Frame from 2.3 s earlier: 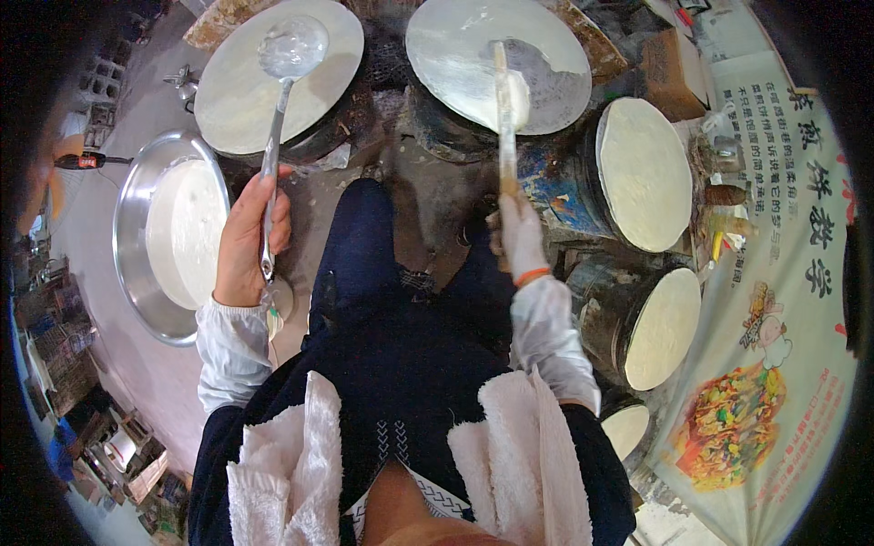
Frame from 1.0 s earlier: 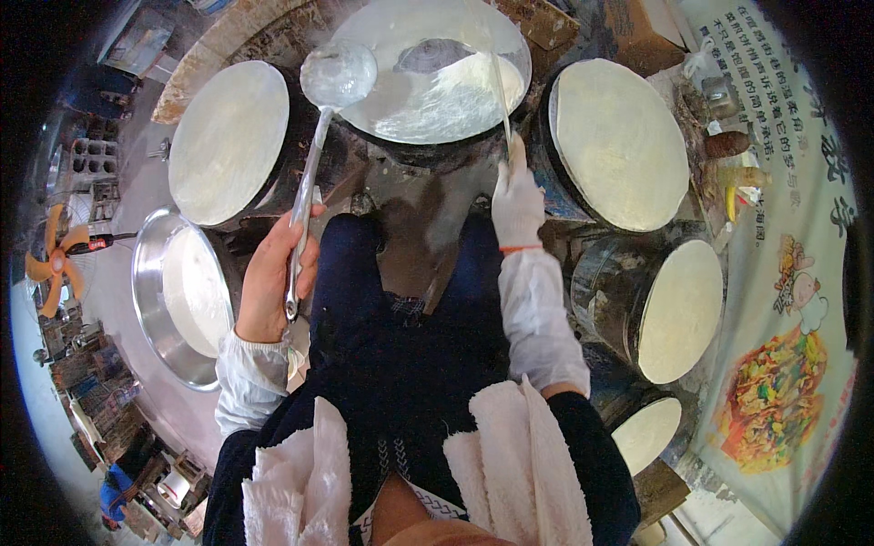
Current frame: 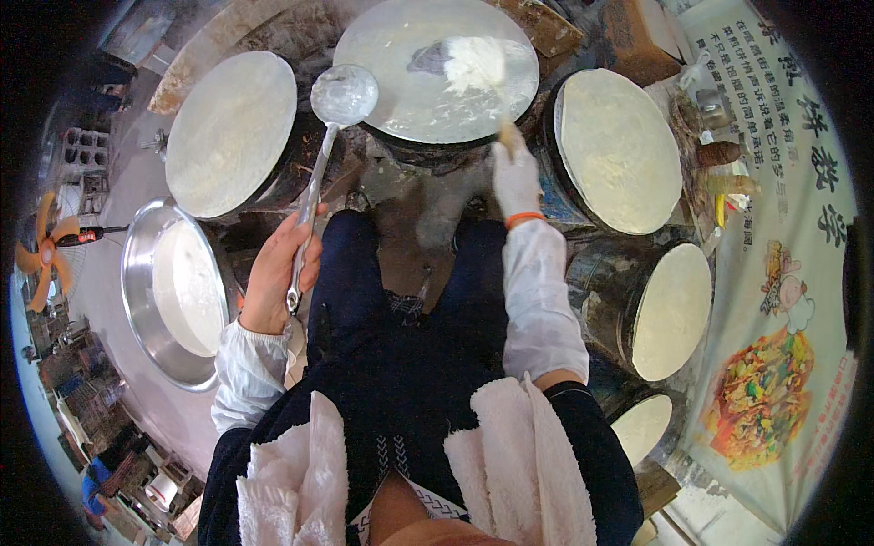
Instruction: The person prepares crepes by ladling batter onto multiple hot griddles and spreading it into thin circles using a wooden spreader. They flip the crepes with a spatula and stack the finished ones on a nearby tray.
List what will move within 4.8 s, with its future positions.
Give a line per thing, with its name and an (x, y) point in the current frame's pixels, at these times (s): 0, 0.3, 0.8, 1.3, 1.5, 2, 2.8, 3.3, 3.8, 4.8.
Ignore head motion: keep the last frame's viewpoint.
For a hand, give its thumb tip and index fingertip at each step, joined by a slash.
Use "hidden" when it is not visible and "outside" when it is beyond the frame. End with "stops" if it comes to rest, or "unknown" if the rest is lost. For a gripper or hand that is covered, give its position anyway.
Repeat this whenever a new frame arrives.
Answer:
metal ladle: (324, 153) (318, 151) (330, 113) (361, 90) (375, 117) (334, 94) (419, 242) (530, 303) (608, 323) (623, 401)
long wooden spreader stick: (503, 116) (529, 113) (529, 84) (487, 120) (419, 112) (396, 118) (536, 218) (580, 303) (605, 349) (590, 453)
left hand: (305, 220)/(324, 207) (301, 221)/(320, 209) (313, 160)/(334, 156) (358, 120)/(368, 122) (380, 150)/(391, 151) (323, 112)/(348, 108) (365, 269)/(408, 269) (490, 306)/(512, 313) (581, 323)/(586, 327) (611, 391)/(607, 399)
right hand: (499, 142)/(507, 119) (513, 172)/(526, 149) (524, 109)/(530, 98) (480, 170)/(486, 148) (415, 170)/(420, 153) (418, 155)/(424, 121) (514, 304)/(531, 274) (531, 360)/(540, 343) (551, 384)/(560, 375) (543, 453)/(546, 448)

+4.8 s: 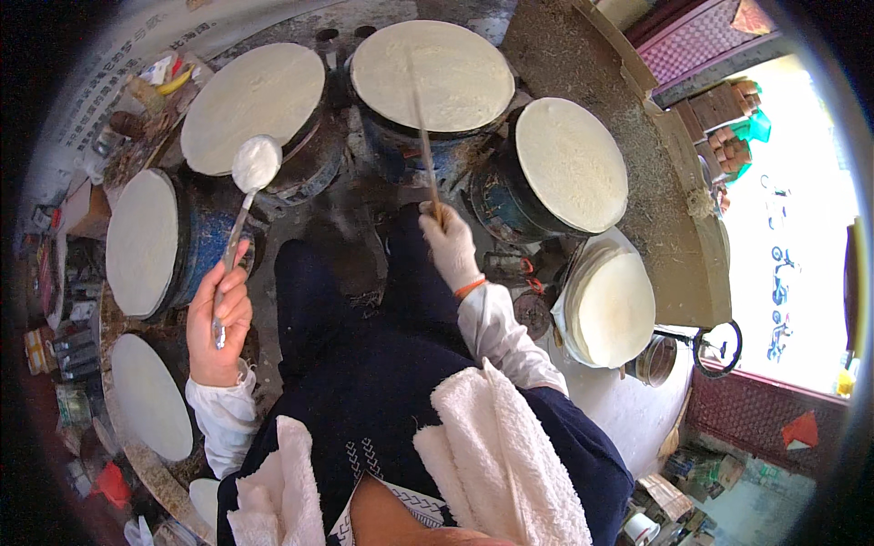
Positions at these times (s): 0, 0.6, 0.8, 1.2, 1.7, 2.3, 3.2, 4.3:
metal ladle: (242, 218) (262, 184) (268, 178) (278, 174) (283, 171) (289, 166) (299, 160) (302, 165)
long wooden spreader stick: (425, 143) (555, 144) (548, 144) (555, 169) (551, 147) (556, 161) (571, 134) (552, 172)
left hand: (217, 265)/(244, 243) (232, 231)/(258, 213) (238, 222)/(265, 205) (250, 216)/(276, 199) (249, 215)/(278, 198) (256, 207)/(283, 192) (266, 202)/(292, 187) (268, 206)/(295, 192)
right hand: (426, 218)/(428, 209) (549, 182)/(559, 174) (542, 185)/(552, 177) (550, 221)/(564, 204) (545, 186)/(556, 172) (552, 208)/(564, 193) (563, 169)/(572, 160) (539, 234)/(554, 208)

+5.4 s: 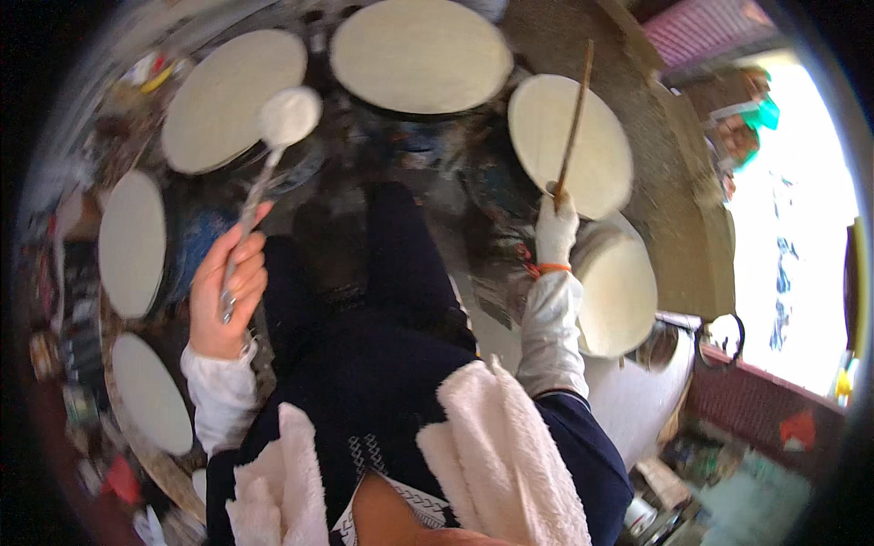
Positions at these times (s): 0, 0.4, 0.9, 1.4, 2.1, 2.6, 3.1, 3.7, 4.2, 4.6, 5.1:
metal ladle: (261, 184) (174, 198) (143, 258) (123, 283) (171, 376) (169, 421) (152, 419) (146, 402) (166, 367) (162, 352) (167, 355)
long wooden spreader stick: (574, 126) (456, 118) (434, 123) (402, 130) (262, 156) (129, 257) (111, 331) (106, 133) (625, 141) (645, 413) (617, 400)
thin round crepe: (131, 243) (131, 243) (131, 243) (131, 243) (131, 243) (131, 243) (130, 249) (101, 188) (438, 194) (629, 324) (586, 342)
left hand: (233, 230)/(265, 208) (158, 249)/(187, 211) (143, 289)/(155, 262) (127, 326)/(139, 297) (181, 401)/(187, 379) (186, 443)/(183, 423) (167, 442)/(164, 422) (159, 426)/(159, 403) (171, 412)/(176, 386) (156, 404)/(165, 372) (160, 405)/(168, 372)
right hand: (548, 196)/(554, 185) (460, 202)/(464, 186) (446, 204)/(446, 191) (421, 209)/(422, 199) (318, 216)/(315, 206) (176, 272)/(185, 265) (132, 313)/(131, 297) (110, 168)/(111, 159) (571, 185)/(574, 175) (622, 393)/(615, 389) (579, 388)/(580, 390)

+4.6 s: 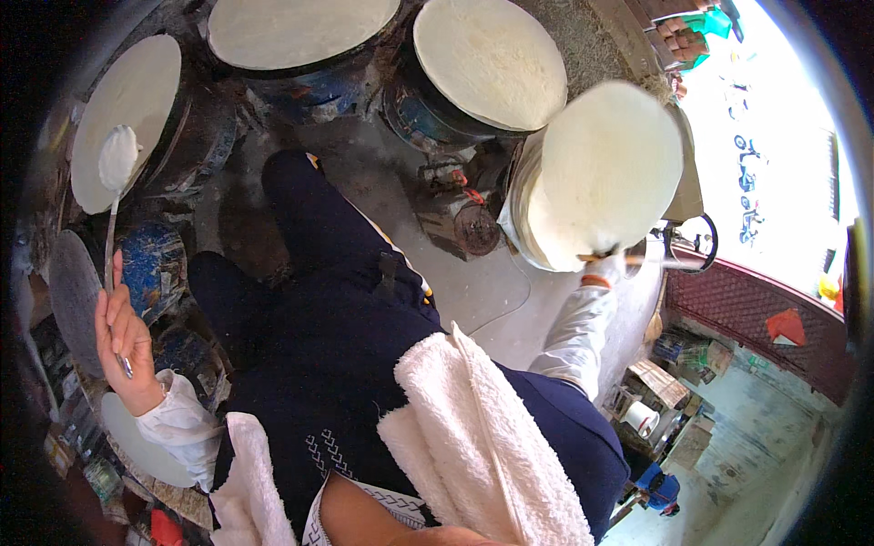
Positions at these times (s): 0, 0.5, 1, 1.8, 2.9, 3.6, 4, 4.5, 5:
metal ladle: (112, 225) (117, 216) (97, 265) (50, 265) (72, 345) (182, 361) (188, 354) stops
long wooden spreader stick: (649, 261) (613, 268) (482, 70) (76, 215) (68, 249) (72, 237) (69, 263) (66, 255) (64, 246)
thin round crepe: (609, 169) (568, 211) (550, 212) hidden hidden hidden hidden hidden hidden
left hand: (101, 295)/(114, 258) (101, 282)/(116, 244) (101, 307)/(112, 270) (59, 267)/(65, 261) (93, 336)/(106, 349) (222, 363)/(223, 358) (226, 362)/(224, 358) stops
right hand: (619, 243)/(611, 241) (572, 258)/(572, 264) (456, 113)/(472, 94) (94, 215)/(91, 204) (85, 251)/(81, 238) (92, 239)/(87, 226) (89, 254)/(86, 246) (83, 231)/(79, 226) (76, 224)/(74, 214)

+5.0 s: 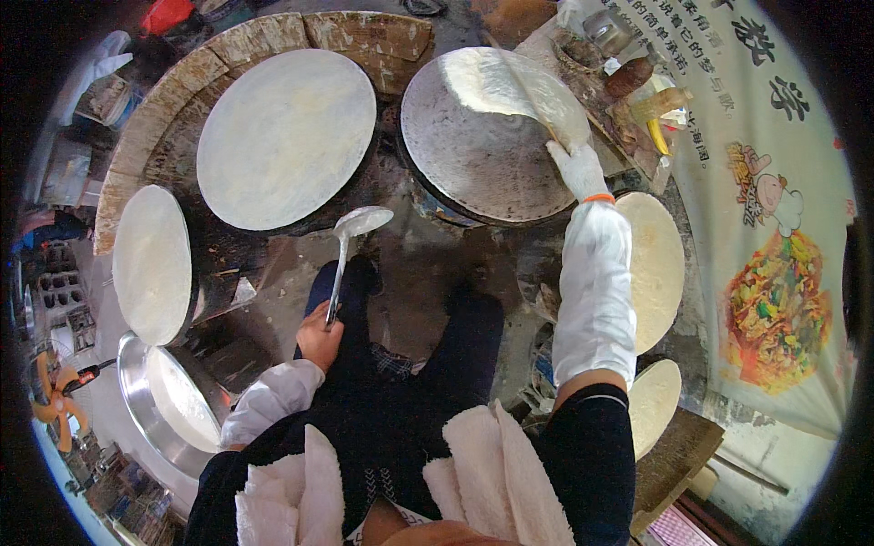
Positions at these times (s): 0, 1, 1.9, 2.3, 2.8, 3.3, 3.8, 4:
metal ladle: (343, 257) (331, 260) (314, 263) (310, 259) (315, 255) (338, 251) (354, 248) (360, 243)
long wooden spreader stick: (533, 106) (544, 149) (426, 188) (443, 199) (448, 211) (487, 226) (523, 233) (481, 243)
left hand: (334, 324)/(334, 311) (330, 326)/(331, 315) (318, 329)/(321, 318) (316, 325)/(320, 316) (320, 325)/(323, 314) (334, 321)/(335, 309) (345, 318)/(345, 306) unknown
right hand: (551, 148)/(558, 138) (547, 206)/(550, 189) (401, 231)/(406, 216) (422, 228)/(420, 221) (432, 255)/(436, 244) (475, 292)/(488, 269) (520, 299)/(529, 279) (510, 313)/(512, 290)

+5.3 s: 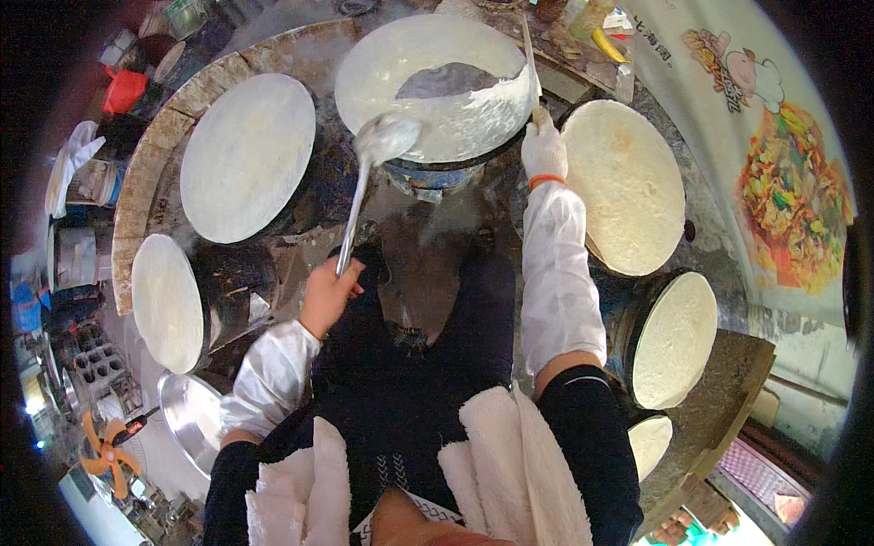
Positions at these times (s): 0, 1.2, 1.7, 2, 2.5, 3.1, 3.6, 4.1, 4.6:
metal ladle: (362, 184) (356, 145) (346, 144) (345, 123) (316, 155) (295, 169) (303, 160) (314, 198) (445, 279)
long wooden spreader stick: (531, 75) (439, 118) (480, 93) (463, 153) (365, 119) (505, 161) (523, 88) (469, 181) (420, 330)
left hand: (354, 263)/(356, 269) (354, 171)/(367, 164) (343, 171)/(356, 162) (349, 143)/(360, 143) (314, 177)/(335, 170) (281, 202)/(305, 184) (285, 213)/(309, 196) (300, 250)/(326, 231) (422, 329)/(438, 308)
right hand: (529, 123)/(537, 110) (458, 170)/(469, 146) (474, 140)/(485, 123) (475, 192)/(475, 165) (389, 181)/(395, 152) (488, 203)/(500, 181) (527, 142)/(540, 128) (478, 256)/(500, 223) (451, 396)/(430, 387)

